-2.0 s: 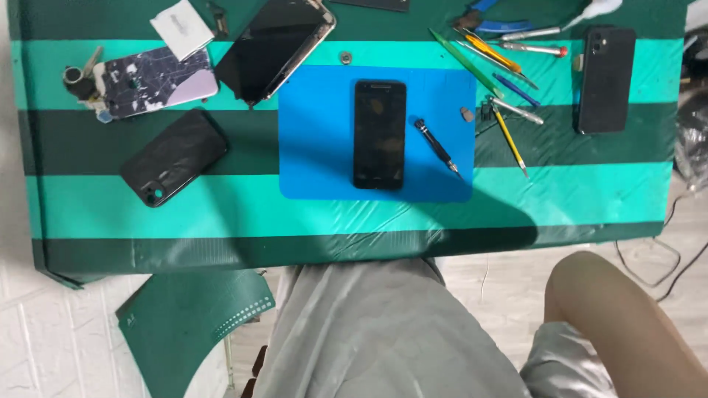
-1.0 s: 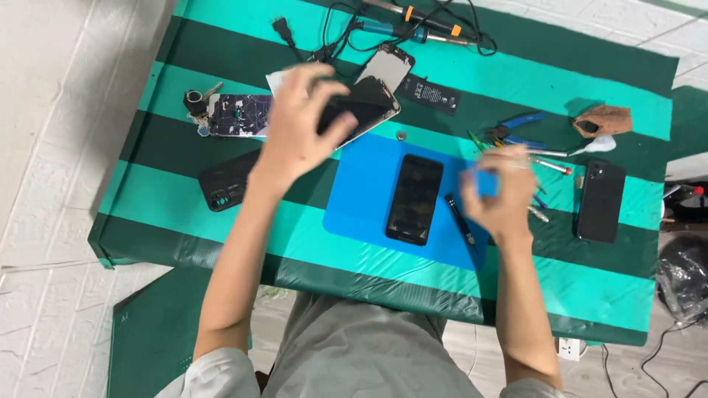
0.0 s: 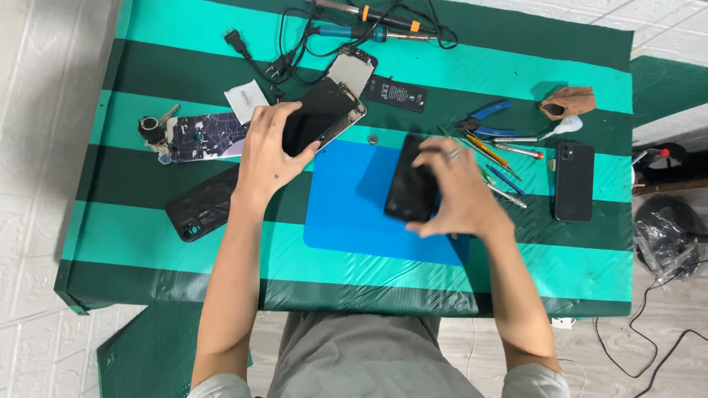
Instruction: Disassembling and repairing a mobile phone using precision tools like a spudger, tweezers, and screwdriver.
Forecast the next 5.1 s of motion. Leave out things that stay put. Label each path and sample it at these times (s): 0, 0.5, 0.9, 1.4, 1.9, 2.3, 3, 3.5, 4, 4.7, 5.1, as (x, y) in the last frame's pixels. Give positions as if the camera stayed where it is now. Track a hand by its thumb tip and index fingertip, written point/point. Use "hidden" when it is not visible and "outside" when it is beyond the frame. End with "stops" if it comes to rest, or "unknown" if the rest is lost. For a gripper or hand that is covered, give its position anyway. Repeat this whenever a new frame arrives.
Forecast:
black smartphone with cracked screen: (416, 179) (462, 83) (467, 78) stops
glossy black smartphone: (316, 117) (336, 122) (377, 166) (372, 171) (373, 165) (372, 164) (372, 163) (378, 166) (383, 161) (377, 158) (369, 146)
green plastic spudger: (465, 152) (465, 152) (465, 152) (465, 152) (465, 152) (465, 152) (465, 152) (465, 152) (471, 153) (464, 165) (452, 171)
left hand: (313, 142)/(300, 104) (320, 136)/(334, 109) (376, 189)/(381, 144) (390, 192)/(370, 153) (389, 186)/(372, 148) (386, 186)/(370, 146) (386, 183)/(371, 145) (393, 197)/(373, 143) (387, 186)/(374, 130) (374, 180)/(369, 136) (366, 177)/(359, 130)
right hand: (413, 231)/(418, 166) (438, 105)/(472, 74) (411, 169)/(418, 152) (427, 176)/(430, 178) (485, 158)/(486, 156) (491, 166)/(497, 166) (494, 162)/(499, 160) (485, 168)/(488, 165) (481, 171)/(484, 164) (434, 177)/(434, 169) (410, 188)/(423, 175)

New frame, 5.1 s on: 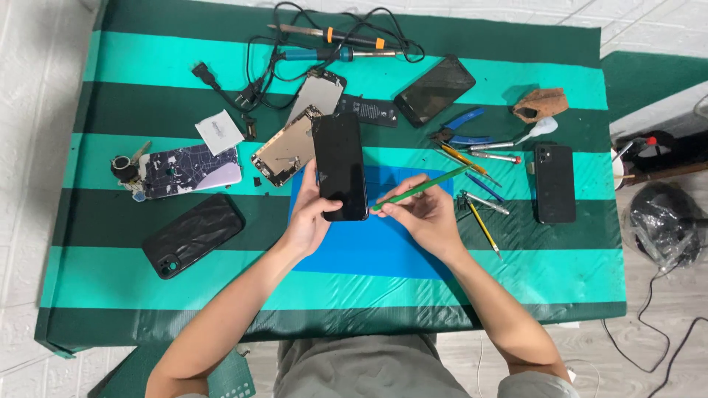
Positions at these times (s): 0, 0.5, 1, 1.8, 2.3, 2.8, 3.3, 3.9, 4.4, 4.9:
glossy black smartphone: (340, 168) (367, 185) (371, 197) (362, 187) (342, 180) (338, 181) (340, 184) (334, 205) (315, 227) (324, 229)
green plastic spudger: (420, 188) (435, 184) (424, 211) (412, 231) (409, 236) (407, 232) (414, 247) (431, 239) (429, 225) (418, 232)
left hand: (339, 199)/(328, 152) (350, 203)/(355, 164) (372, 229)/(364, 170) (357, 205)/(352, 162) (357, 208)/(328, 149) (360, 213)/(338, 160) (361, 216)/(338, 161) (362, 236)/(308, 156) (303, 252)/(288, 206) (311, 254)/(293, 217)
right hand: (382, 208)/(394, 193) (392, 192)/(400, 186) (381, 215)/(395, 209) (367, 222)/(378, 221) (362, 224)/(372, 226) (365, 226)/(373, 229) (370, 234)/(377, 239) (389, 230)/(391, 233) (390, 215)/(395, 216) (387, 233)/(386, 233)

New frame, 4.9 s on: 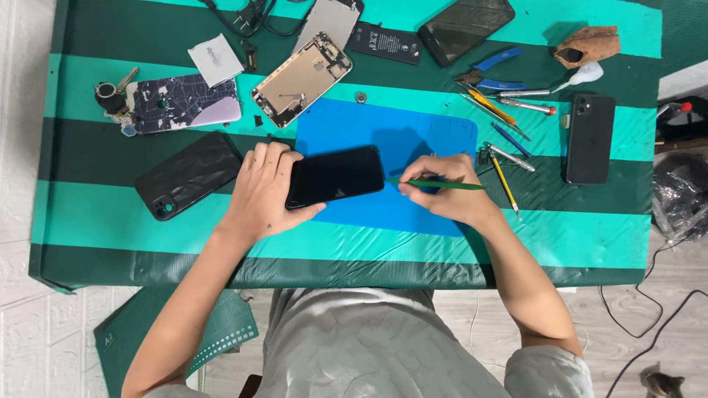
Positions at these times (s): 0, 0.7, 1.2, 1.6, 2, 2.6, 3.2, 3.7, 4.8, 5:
green plastic spudger: (438, 184) (430, 203) (433, 193) (434, 182) (429, 192) (418, 217) (419, 223) (425, 211) (405, 224) (403, 225)
left hand: (318, 203)/(301, 162) (369, 191)/(382, 160) (371, 193)/(381, 166) (371, 193)/(369, 146) (351, 197)/(366, 149) (362, 196)/(370, 145) (363, 198)/(364, 150) (360, 199)/(366, 148) (355, 201)/(363, 151) (355, 202)/(363, 152)
right hand: (403, 183)/(403, 183) (398, 194)/(399, 199) (398, 191)/(396, 194) (396, 187)/(394, 185) (389, 193)/(389, 194) (379, 198)/(380, 202) (380, 198)/(381, 203) (390, 196)/(388, 200) (369, 199)/(365, 202) (370, 199)/(367, 202)

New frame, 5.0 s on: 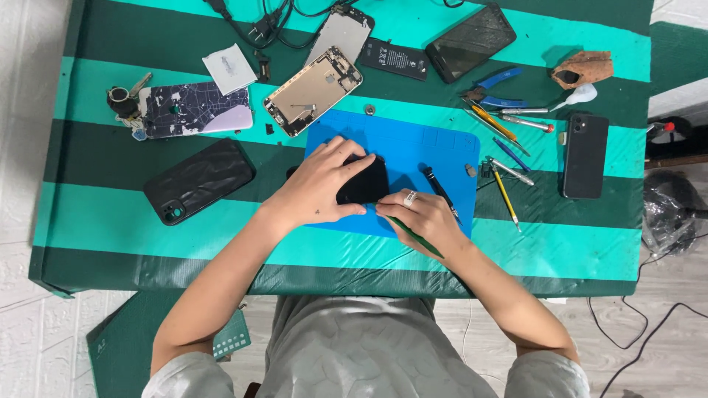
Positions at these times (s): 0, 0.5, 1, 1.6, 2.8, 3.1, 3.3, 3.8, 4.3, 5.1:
green plastic spudger: (412, 234) (409, 232) (414, 230) (420, 230) (416, 218) (425, 203) (424, 189) (395, 203) (418, 193) (398, 211)
left hand: (363, 210)/(372, 162) (362, 209)/(370, 163) (362, 208)/(368, 163) (374, 205)/(387, 161) (357, 197)/(371, 161) (345, 206)/(354, 157) (341, 203)/(344, 154) (343, 203)/(343, 155) (335, 208)/(342, 154) (333, 214)/(343, 156)
right hand: (380, 208)/(376, 211) (382, 206)/(382, 210) (384, 207)/(384, 209) (388, 207)/(388, 212) (387, 196)/(390, 201) (393, 192)/(391, 194) (390, 187)/(388, 189) (358, 200)/(363, 200) (381, 190)/(381, 191) (363, 199)/(363, 203)

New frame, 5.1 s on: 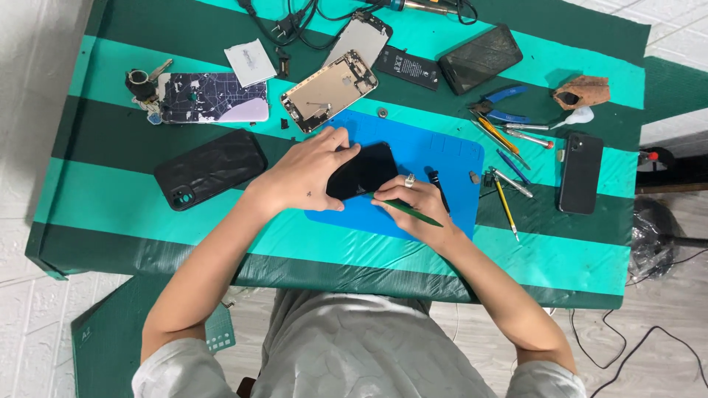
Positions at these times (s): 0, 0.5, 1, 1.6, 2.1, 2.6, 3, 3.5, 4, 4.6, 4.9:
glossy black smartphone: (348, 175) (349, 173) (345, 176) (342, 177) (348, 175) (355, 170) (359, 168) stops
green plastic spudger: (407, 210) (392, 222) (368, 230) (372, 229) (444, 201) (451, 198) (446, 208) (446, 197) (446, 205) (447, 204) (452, 213)
left hand: (342, 210)/(355, 154) (337, 207)/(349, 158) (316, 218)/(344, 161) (316, 217)/(339, 165) (353, 204)/(368, 158) (375, 193)/(401, 156) (379, 196)/(408, 160) (386, 196)/(412, 157) (388, 196)/(413, 171) (393, 196)/(407, 168) (396, 188)/(405, 153)
right hand: (374, 197)/(374, 201) (364, 204)/(360, 209) (346, 206)/(336, 213) (347, 211)/(339, 215) (415, 185)/(410, 187) (416, 194)/(417, 188) (415, 198)/(412, 198) (415, 195)/(413, 193) (411, 198)/(409, 198) (415, 202)/(415, 198) (421, 196)/(422, 199)

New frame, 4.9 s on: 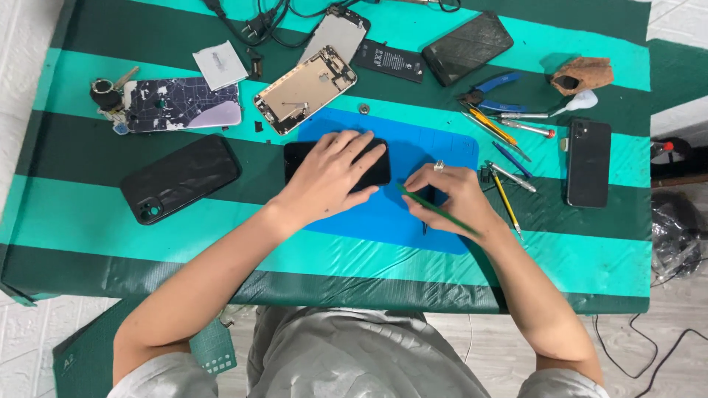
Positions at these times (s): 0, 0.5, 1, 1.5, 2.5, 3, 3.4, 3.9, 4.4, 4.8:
green plastic spudger: (439, 211) (436, 202) (436, 192) (433, 203) (422, 212) (420, 210) (412, 212) (414, 212) (424, 205) (434, 194)
left hand: (378, 188)/(384, 148) (378, 184)/(384, 147) (379, 182)/(383, 143) (378, 183)/(384, 143) (374, 184)/(393, 133) (375, 184)/(388, 128) stops
right hand: (405, 195)/(405, 197) (404, 190)/(400, 190) (404, 189)/(402, 187) (403, 187)/(402, 196) (401, 192)/(395, 195) (392, 190)/(388, 191) (385, 188)/(382, 186) (388, 188)/(380, 188) (393, 187)/(387, 192) (402, 178)/(399, 189)

